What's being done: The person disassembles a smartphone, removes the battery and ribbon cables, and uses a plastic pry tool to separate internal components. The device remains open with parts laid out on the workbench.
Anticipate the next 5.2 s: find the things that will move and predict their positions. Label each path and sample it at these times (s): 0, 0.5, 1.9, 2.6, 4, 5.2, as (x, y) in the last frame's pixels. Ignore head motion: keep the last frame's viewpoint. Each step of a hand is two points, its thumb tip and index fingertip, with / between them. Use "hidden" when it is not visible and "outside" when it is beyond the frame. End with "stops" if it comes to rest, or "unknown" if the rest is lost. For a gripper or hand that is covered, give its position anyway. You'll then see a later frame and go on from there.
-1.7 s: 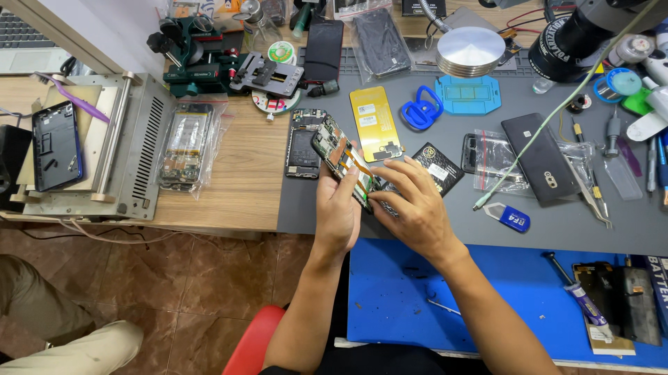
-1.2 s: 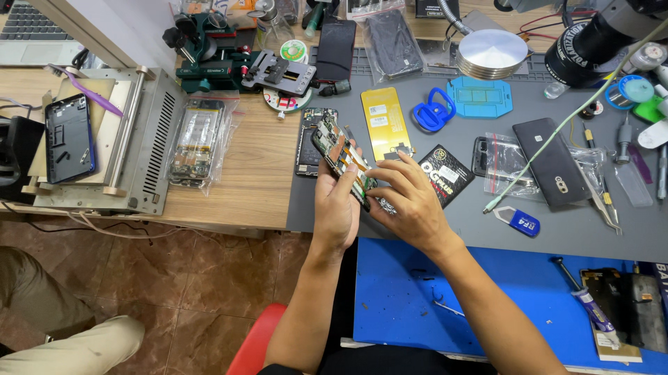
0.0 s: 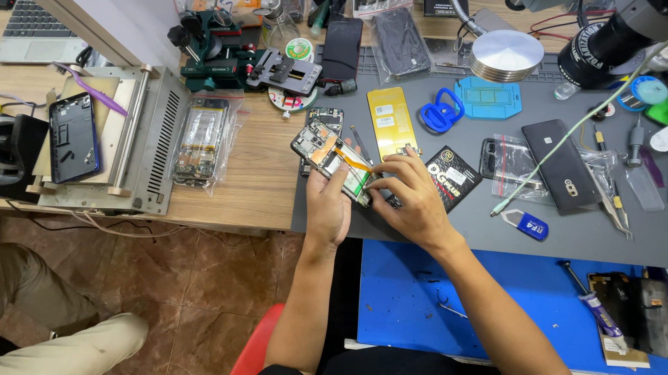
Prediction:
opened smartphone with white-green battery: (335, 162) (330, 160) (361, 173) (367, 169) (369, 175) (289, 171)
narrow orange ribbon cable: (345, 172) hidden (368, 187) (377, 182) (384, 186) (359, 155)
wide bent orange ribbon cable: (353, 162) (342, 157) (375, 178) (382, 175) (385, 180) (304, 174)
left hand: (349, 171)/(333, 143) (347, 170)/(326, 142) (380, 196)/(368, 157) (385, 194)/(372, 152) (376, 203)/(379, 158) (293, 180)/(295, 152)
right hand: (373, 194)/(372, 191) (354, 196)/(359, 191) (376, 179)/(390, 160) (389, 214)/(395, 214) (388, 217)/(389, 212) (379, 177)/(380, 178)

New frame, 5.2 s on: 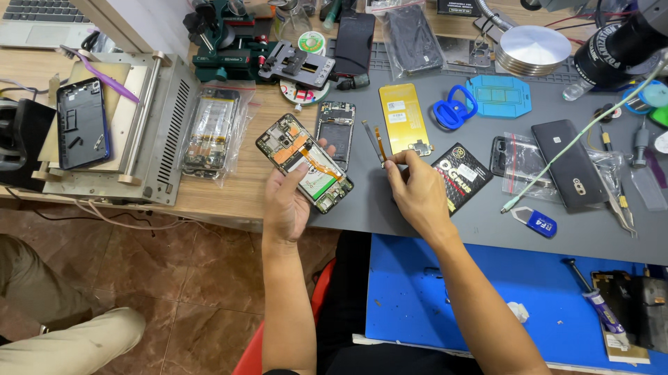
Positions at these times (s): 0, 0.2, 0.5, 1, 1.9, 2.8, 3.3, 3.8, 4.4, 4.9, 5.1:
opened smartphone with white-green battery: (304, 164) (306, 165) (309, 165) (308, 164) (312, 167) (316, 168) (312, 169) (310, 167) (318, 170) (357, 178) (373, 179)
wide bent orange ribbon cable: (318, 167) (320, 168) (323, 169) (323, 168) (326, 171) (331, 173) (326, 173) (325, 172) (333, 175) (371, 186) (386, 190)
left hand: (308, 172)/(309, 145) (309, 173)/(309, 145) (312, 173)/(313, 147) (312, 178)/(312, 146) (317, 183)/(319, 149) (321, 186)/(324, 151) (318, 186)/(318, 151) (316, 186)/(316, 150) (323, 189)/(325, 154) (368, 194)/(372, 163) (393, 196)/(393, 168)
right hand: (392, 172)/(392, 173) (388, 173)/(388, 173) (388, 165)/(388, 157) (369, 181)/(381, 179) (380, 172)/(386, 185) (393, 164)/(397, 168) (372, 164)/(377, 164) (393, 166)/(399, 175) (381, 176)/(383, 165) (423, 170)/(417, 166) (448, 170)/(436, 167)

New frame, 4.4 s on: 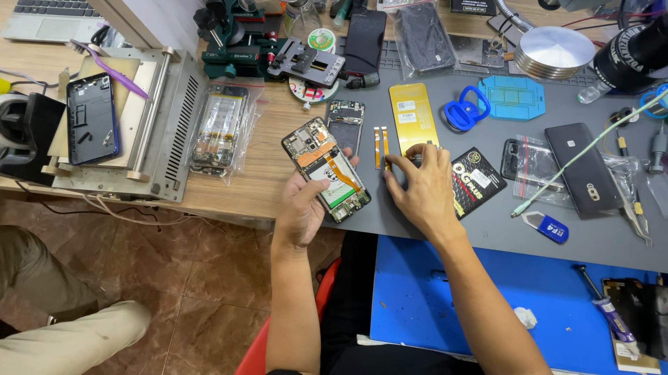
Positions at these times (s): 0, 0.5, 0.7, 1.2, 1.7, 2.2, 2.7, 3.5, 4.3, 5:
opened smartphone with white-green battery: (327, 170) (366, 179) (382, 181) (403, 186) (411, 186) (407, 188) (416, 189) (376, 176) (369, 179) (364, 179)
wide bent orange ribbon cable: (341, 175) (380, 187) (396, 192) (415, 190) (416, 191) hidden hidden (392, 176) (384, 181) (380, 181)
left hand: (331, 189)/(334, 153) (377, 196)/(382, 164) (403, 198)/(403, 169) (415, 195)/(421, 180) (419, 197)/(427, 176) (413, 201)/(422, 176) (427, 203)/(435, 186) (396, 190)/(377, 154) (394, 190)/(372, 165) (390, 189)/(367, 165)
right hand: (390, 177)/(392, 166) (434, 172)/(428, 168) (459, 173)/(447, 170) (462, 180)/(445, 219) (428, 228)/(438, 235) (417, 233)/(431, 235) (413, 215)/(428, 220) (412, 210)/(413, 205) (405, 209)/(409, 209) (399, 210)/(405, 206)

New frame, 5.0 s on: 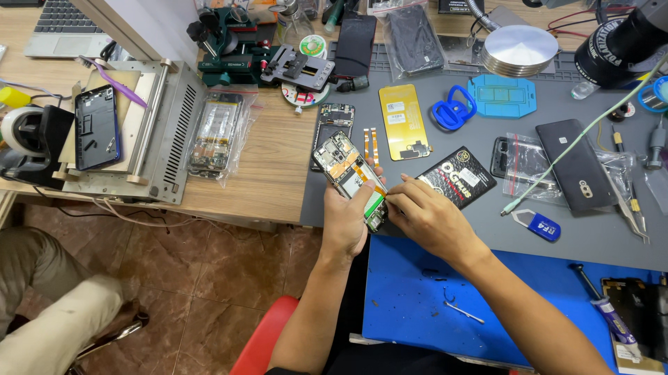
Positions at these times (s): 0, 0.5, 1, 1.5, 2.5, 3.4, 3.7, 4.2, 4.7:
opened smartphone with white-green battery: (353, 180) (355, 180) (349, 176) (344, 173) (323, 171) (415, 187) (432, 199) (421, 209) (445, 220)
wide bent orange ribbon cable: (368, 181) (370, 181) (367, 181) (371, 189) (376, 147) (373, 154) stops
left hand: (377, 189)/(356, 166) (378, 189)/(359, 166) (376, 191)/(358, 156) (372, 188)/(353, 155) (297, 170)/(327, 146) (437, 195)/(439, 168) (469, 200)/(454, 184) (454, 213)/(442, 199) (449, 195)/(456, 192)
right hand: (385, 209)/(391, 206) (387, 206)/(390, 206) (398, 201)/(400, 199) (380, 201)/(386, 198) (379, 172)/(382, 171) (454, 198)/(454, 203) (470, 216)/(471, 216) (454, 223)/(460, 221) (477, 249)/(460, 246)

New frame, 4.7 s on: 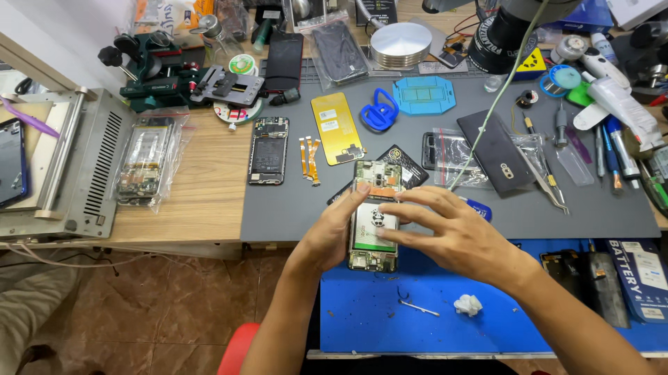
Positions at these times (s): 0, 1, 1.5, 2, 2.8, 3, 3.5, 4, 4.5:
opened smartphone with white-green battery: (375, 216) (409, 185) (399, 180) (398, 172) (389, 174) (384, 179) (381, 177) (392, 179) (397, 193)
blue-handled pry tool: (478, 210) (478, 210) (478, 210) (478, 210) (478, 210) (478, 210) (469, 210) (482, 206) (459, 181)
left hand: (371, 189)/(386, 189) (424, 232)/(417, 155) (411, 205)/(414, 152) (406, 190)/(413, 146) (404, 196)/(384, 149) (394, 199)/(378, 151) (377, 204)/(364, 144) (385, 212)/(375, 156) (387, 221)/(384, 155)
right hand: (401, 239)/(386, 238) (418, 221)/(424, 219) (406, 203)/(407, 206) (403, 185)/(414, 191) (401, 203)/(415, 214) (401, 211)/(408, 219) (477, 216)/(481, 204) (489, 216)/(480, 201) (447, 190)/(446, 176)

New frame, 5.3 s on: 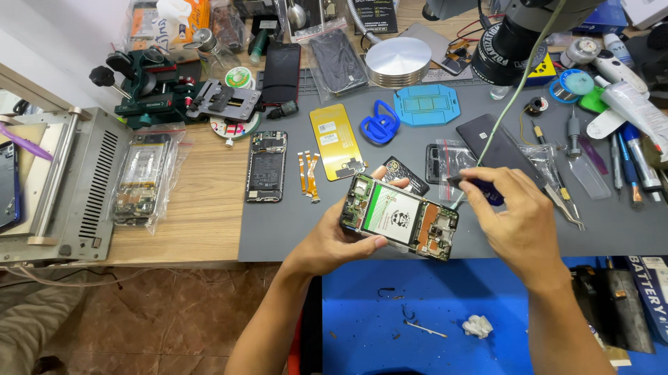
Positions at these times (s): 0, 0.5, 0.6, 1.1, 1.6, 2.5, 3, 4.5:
opened smartphone with white-green battery: (399, 217) (395, 218) (393, 219) (388, 215) stops
blue-handled pry tool: (480, 189) (433, 216) (429, 216) (424, 213) (424, 215) (421, 213) (424, 215) (422, 207)
left hand: (388, 251)/(387, 177) (389, 247)/(393, 185) (390, 248)/(394, 185) (387, 242)/(392, 188) (382, 238)/(386, 186) (386, 243)/(393, 193) (385, 242)/(393, 193) (383, 236)/(392, 188)
right hand: (467, 186)/(468, 182) (422, 217)/(416, 216) (421, 217)/(414, 218) (410, 215)/(408, 216) (409, 217)/(402, 215) (410, 211)/(407, 217) (412, 213)/(406, 218) (405, 204)/(412, 210)

